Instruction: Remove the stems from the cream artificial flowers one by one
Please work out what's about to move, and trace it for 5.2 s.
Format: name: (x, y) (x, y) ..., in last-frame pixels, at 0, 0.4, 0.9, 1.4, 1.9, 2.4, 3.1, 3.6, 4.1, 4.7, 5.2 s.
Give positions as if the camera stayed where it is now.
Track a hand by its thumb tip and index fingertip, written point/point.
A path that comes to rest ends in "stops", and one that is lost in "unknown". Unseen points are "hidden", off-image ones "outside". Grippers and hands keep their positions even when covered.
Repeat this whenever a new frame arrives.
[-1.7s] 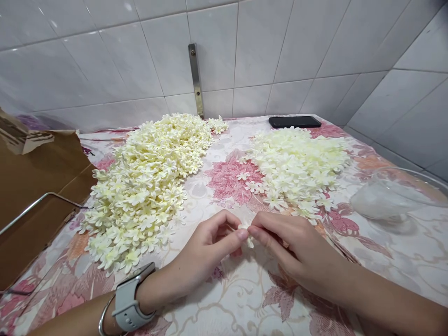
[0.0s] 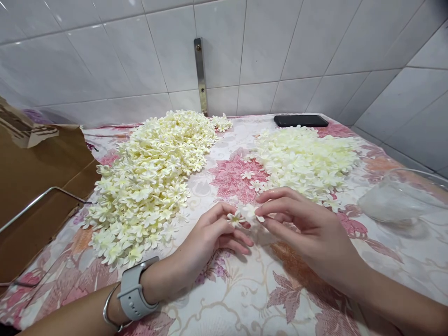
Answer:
cream artificial flower: (236, 219) (233, 225) (236, 233) (241, 228) (237, 220) (257, 228) (244, 227) (252, 229) (256, 238) (263, 212) hidden
cream artificial flower: (251, 215) (251, 225) (258, 241) hidden hidden hidden hidden hidden hidden hidden hidden
left hand: (242, 224)/(240, 217) (252, 226)/(240, 243) (259, 235)/(248, 255) (247, 219)/(237, 243) (248, 225)/(247, 205) (252, 228)/(250, 233) (245, 216)/(243, 230) (251, 224)/(250, 231) (255, 228)/(248, 230) (249, 221)/(244, 218) unknown
right hand: (265, 215)/(257, 219) (262, 223)/(253, 219) (248, 241)/(291, 258) (263, 208)/(271, 212) (260, 217)/(268, 227) (251, 230)/(252, 246) (249, 231)/(274, 263) (254, 225)/(259, 243) (253, 225)/(279, 253) (267, 201)/(274, 218) (297, 177)/(288, 175)

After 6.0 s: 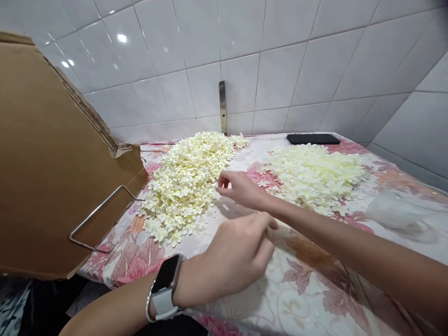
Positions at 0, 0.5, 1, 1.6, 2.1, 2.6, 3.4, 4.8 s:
layered cream artificial flower: hidden (265, 207) (267, 211) (267, 211) (272, 212) (276, 213) (276, 213) (270, 218)
left hand: (260, 236)/(274, 237) (272, 205)/(268, 213) (273, 210)/(266, 217) (255, 198)/(256, 196) (247, 194)/(251, 195) (246, 194)/(251, 195) (260, 204)/(262, 208) (254, 200)/(258, 205)
right hand: (213, 187)/(214, 185) (320, 186)/(324, 192) (393, 174)/(395, 179) (266, 202)/(267, 222) (272, 202)/(267, 216) (272, 203)/(287, 233) (269, 213)/(262, 223) (267, 217)/(281, 228)

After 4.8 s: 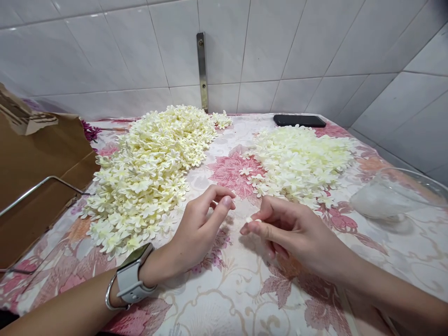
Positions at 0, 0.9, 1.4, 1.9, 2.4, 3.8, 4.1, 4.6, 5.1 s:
layered cream artificial flower: (249, 221) (249, 221) (253, 219) (253, 222) (251, 215) (251, 219) (269, 216) (255, 221) (250, 220)
left hand: (230, 198)/(236, 204) (229, 198)/(236, 203) (230, 197)/(235, 204) (253, 220)/(245, 239) (246, 213)/(243, 233) (249, 215)/(249, 240) (235, 201)/(244, 220) (254, 220)/(246, 236) (247, 221)/(236, 242)
right hand: (246, 221)/(263, 234) (249, 218)/(235, 219) (246, 219)/(237, 217) (254, 232)/(251, 223) (250, 221)/(234, 201) (260, 224)/(254, 234) (261, 212)/(291, 237) (256, 222)/(240, 209) (255, 222)/(251, 226)

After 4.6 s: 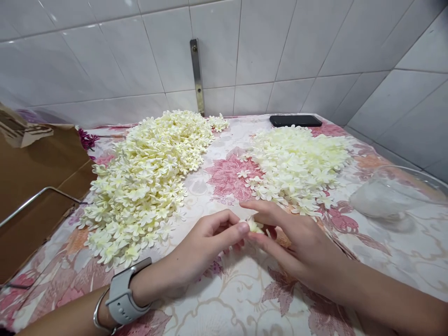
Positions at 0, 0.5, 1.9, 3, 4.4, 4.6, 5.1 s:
layered cream artificial flower: (253, 226) (248, 225) (250, 234) (236, 213) (242, 231) (232, 221) (246, 224)
left hand: (252, 225)/(244, 242) (245, 227)/(235, 249) (247, 222)/(246, 243) (232, 208)/(231, 229) (233, 229)/(236, 239) (227, 222)/(228, 231) (242, 230)/(246, 238)
right hand: (255, 227)/(238, 214) (254, 227)/(250, 231) (257, 224)/(275, 246) (280, 183)/(299, 205) (254, 234)/(282, 257) (265, 214)/(287, 240) (245, 234)/(260, 248)

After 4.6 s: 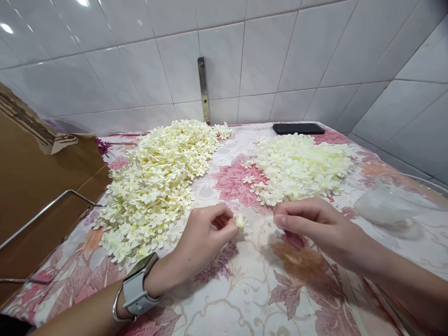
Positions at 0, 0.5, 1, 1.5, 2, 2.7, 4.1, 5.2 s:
layered cream artificial flower: (239, 223) (253, 226) (255, 230) (255, 241) (248, 230) (252, 233) (250, 225) (222, 191)
cream artificial flower: hidden hidden hidden hidden hidden hidden (264, 227) (249, 216)
left hand: (234, 224)/(236, 233) (249, 232)/(254, 240) (253, 236)/(256, 241) (251, 240)/(250, 243) (244, 228)/(243, 235) (243, 233)/(245, 241) (247, 224)/(247, 233) (220, 192)/(221, 201)
right hand: (271, 216)/(293, 242) (252, 235)/(266, 250) (256, 233)/(285, 252) (258, 242)/(286, 256) (293, 181)/(333, 200) (263, 241)/(297, 255) (264, 227)/(275, 246) (261, 212)/(252, 209)

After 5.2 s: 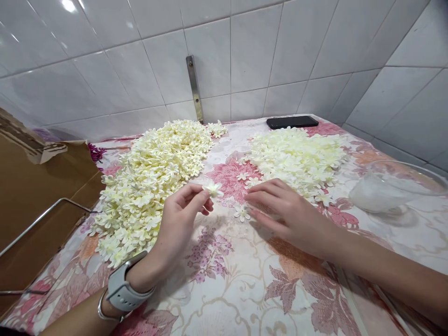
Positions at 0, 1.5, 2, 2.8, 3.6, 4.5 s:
layered cream artificial flower: (213, 190) (226, 203) (232, 209) (244, 225) (247, 226) (252, 227)
cream artificial flower: (242, 214) (256, 218) (256, 220) hidden hidden hidden
left hand: (210, 192)/(212, 201) (224, 203)/(223, 216) (232, 210)/(230, 220) (242, 226)/(242, 234) (249, 230)/(250, 232) (251, 230)/(250, 231)
right hand: (253, 209)/(245, 207) (247, 219)/(253, 229) (251, 219)/(255, 210) (250, 227)/(259, 235) (250, 223)/(254, 240) (246, 230)/(261, 242)

